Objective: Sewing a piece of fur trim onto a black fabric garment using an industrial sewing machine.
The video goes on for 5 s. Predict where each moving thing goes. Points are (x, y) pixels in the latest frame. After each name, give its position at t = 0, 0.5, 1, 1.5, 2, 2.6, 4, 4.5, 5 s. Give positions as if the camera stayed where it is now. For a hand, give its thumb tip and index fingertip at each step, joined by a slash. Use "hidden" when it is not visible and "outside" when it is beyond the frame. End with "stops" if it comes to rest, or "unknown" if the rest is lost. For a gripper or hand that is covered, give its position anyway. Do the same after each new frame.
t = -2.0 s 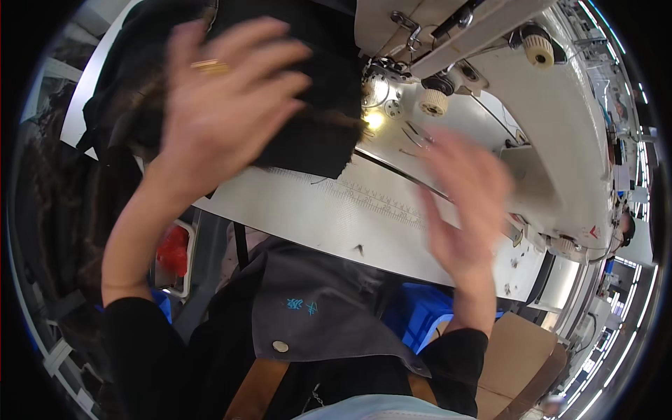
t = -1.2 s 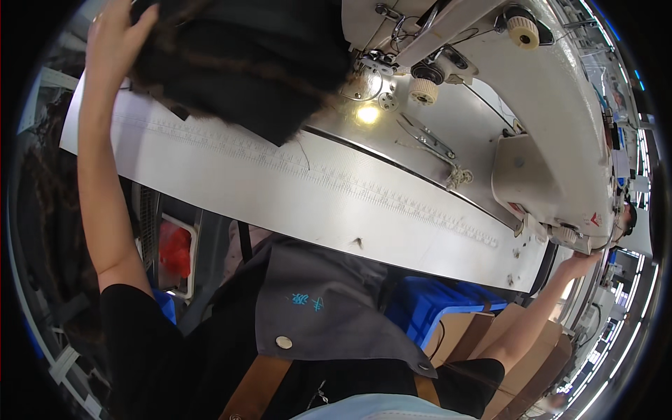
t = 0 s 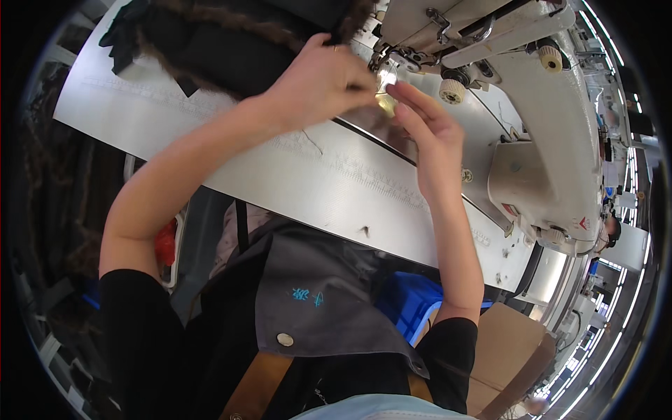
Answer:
metal thread snips with cord: (432, 136) (432, 136) (432, 136) (459, 137) (356, 182) (380, 193) (432, 172) (428, 162) (470, 152)
dark sewing thread: hidden (384, 120) (344, 238) (331, 168) (336, 170) (371, 169) (377, 60) stops
left hand: (365, 99)/(364, 93) (371, 115)/(394, 103) (329, 226)/(330, 221) (315, 169)/(316, 160) (324, 179)/(323, 172) (351, 175)/(357, 170) (367, 59)/(366, 55) (373, 61)/(372, 55) (373, 65)/(370, 59)
right hand: (402, 105)/(399, 90) (396, 128)/(387, 118) (372, 240)/(362, 238) (456, 150)/(454, 140) (355, 195)/(367, 180) (372, 205)/(362, 184) (604, 233)/(598, 233) (439, 185)/(440, 162) (471, 180)/(471, 163)

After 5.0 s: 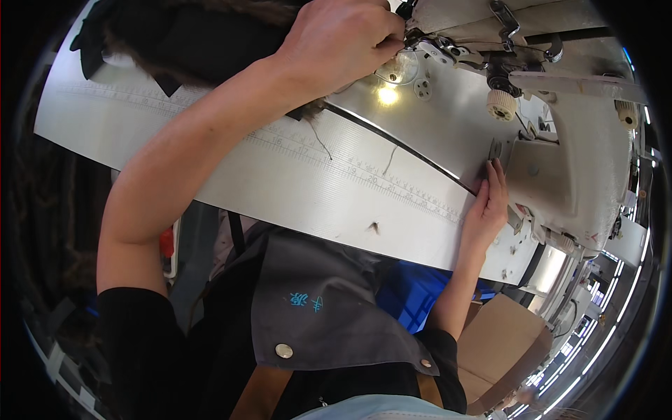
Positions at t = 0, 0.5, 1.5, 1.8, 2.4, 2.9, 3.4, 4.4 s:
metal thread snips with cord: (495, 156) (494, 157) (492, 172) stops
dark sewing thread: (404, 45) (404, 46) (401, 48) (403, 48) (404, 52) (404, 49) (399, 59) (397, 45)
right hand: (489, 181)/(490, 163) (487, 179)/(487, 164) (429, 104)/(433, 108) (425, 102)/(429, 99) (406, 53)/(402, 57) (419, 71)/(414, 69) (403, 67)/(401, 59) (417, 106)/(417, 101)

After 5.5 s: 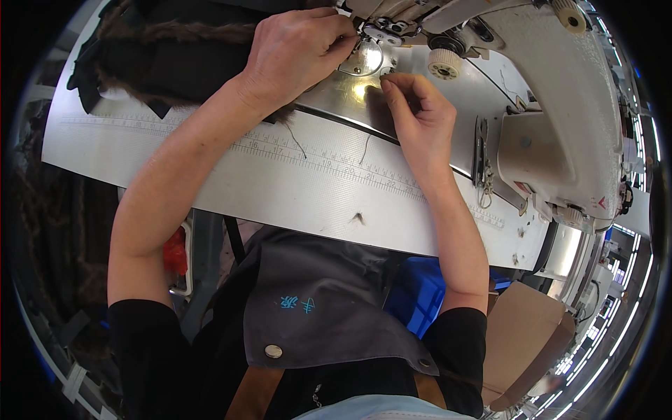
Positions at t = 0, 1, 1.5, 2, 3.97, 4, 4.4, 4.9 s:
metal thread snips with cord: (480, 150) (480, 150) (480, 150) (461, 209) (432, 274) (426, 274) (422, 263) (466, 254)
dark sewing thread: (359, 40) (343, 174) (322, 133) stops
left hand: (348, 38)/(347, 31) (316, 196)/(359, 161) (320, 203)/(331, 195) (475, 230)/(495, 213) (530, 287)/(520, 277) (520, 293)/(510, 283) (517, 272)/(510, 270) (529, 181)/(525, 181)
right hand: (388, 87)/(387, 83) (349, 206)/(350, 209) (488, 179)/(493, 174) (516, 227)/(508, 211) (415, 274)/(419, 260) (420, 276)/(425, 259) (502, 268)/(501, 257) (527, 197)/(520, 199)

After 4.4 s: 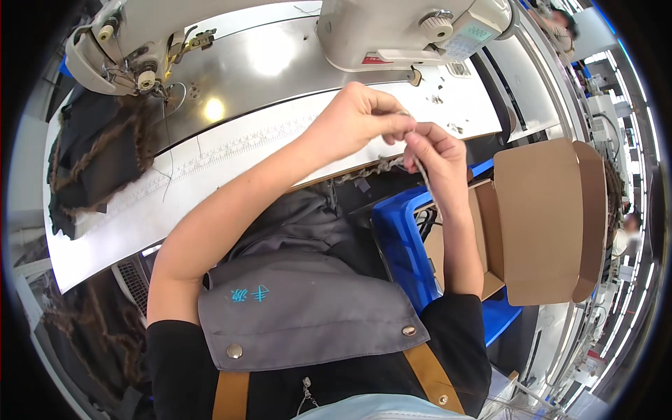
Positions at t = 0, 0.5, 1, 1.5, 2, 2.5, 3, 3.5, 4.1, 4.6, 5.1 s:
metal thread snips with cord: (332, 195) (401, 161) hidden hidden hidden hidden hidden hidden hidden (356, 207) (215, 154)
dark sewing thread: (170, 163) (170, 163) (170, 163) (161, 158) (188, 148) (206, 153) (192, 157) (191, 167) (196, 164) (188, 155) (186, 146)
left hand: (413, 125)/(411, 130) (372, 50)/(374, 54) (399, 118)/(400, 120) (157, 170)/(159, 157) (163, 169)/(162, 146) (189, 165)/(188, 160) (184, 166)/(187, 165) (182, 177)/(184, 172) (186, 173)/(189, 169) (179, 167)/(186, 163) (177, 159)/(187, 150)
right hand: (406, 137)/(400, 130) (385, 62)/(389, 71) (443, 69)/(451, 66) (187, 189)/(164, 150) (174, 111)/(181, 102) (241, 141)/(240, 134) outside (528, 29)/(507, 39) (363, 169)/(355, 160) (372, 213)/(367, 207) (218, 149)/(212, 141)

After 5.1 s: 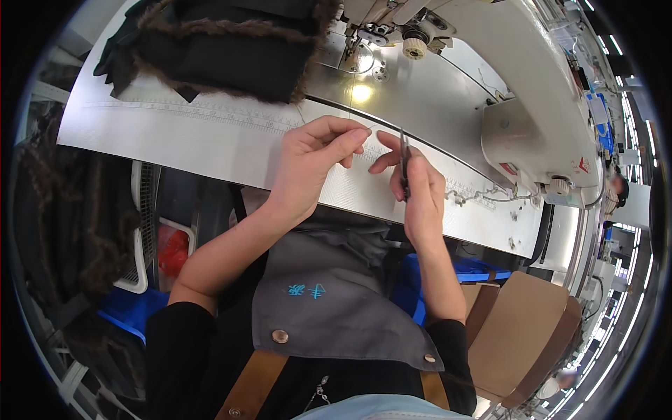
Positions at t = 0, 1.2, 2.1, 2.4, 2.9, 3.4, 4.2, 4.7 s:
metal thread snips with cord: (404, 168) (459, 151) stops
dark sewing thread: (372, 129) (314, 94) (367, 50) (367, 46) (367, 47) (366, 46) (362, 50) (364, 51)
left hand: (360, 134)/(367, 132) (296, 98)/(305, 90) (348, 65)/(347, 63) (346, 53)/(348, 51) (347, 50)/(348, 47) (348, 45)/(349, 44) (351, 50)/(348, 48) (350, 52)/(347, 48)
right hand: (398, 159)/(382, 138) (450, 149)/(457, 135) (365, 60)/(364, 61) (376, 82)/(379, 88) (376, 96)/(381, 97) (372, 89)/(378, 87) (368, 60)/(369, 49) (369, 58)/(369, 53)

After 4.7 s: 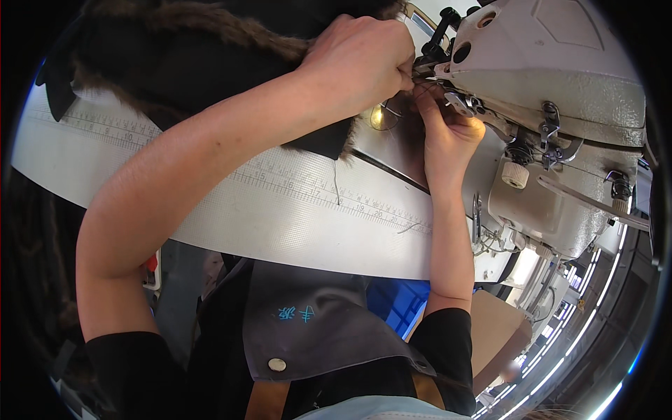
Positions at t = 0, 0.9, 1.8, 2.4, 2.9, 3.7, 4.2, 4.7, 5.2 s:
metal thread snips with cord: (477, 217) (477, 217) (478, 217) (441, 265) (478, 237) stops
dark sewing thread: (417, 84) (418, 80) (431, 207) (437, 240) (427, 152) (423, 85) (427, 86) stops
left hand: (401, 80)/(395, 70) (402, 77)/(395, 68) (414, 198)/(423, 194) (424, 249)/(427, 242) (392, 140)/(411, 129) (396, 80)/(392, 73) (395, 77)/(392, 70) (399, 78)/(395, 69) (401, 77)/(397, 67)
right hand: (419, 93)/(421, 88) (422, 87)/(424, 85) (478, 222)/(483, 215) (440, 257)/(425, 237) (471, 225)/(482, 218) (419, 106)/(418, 105) (437, 113)/(440, 114) stops

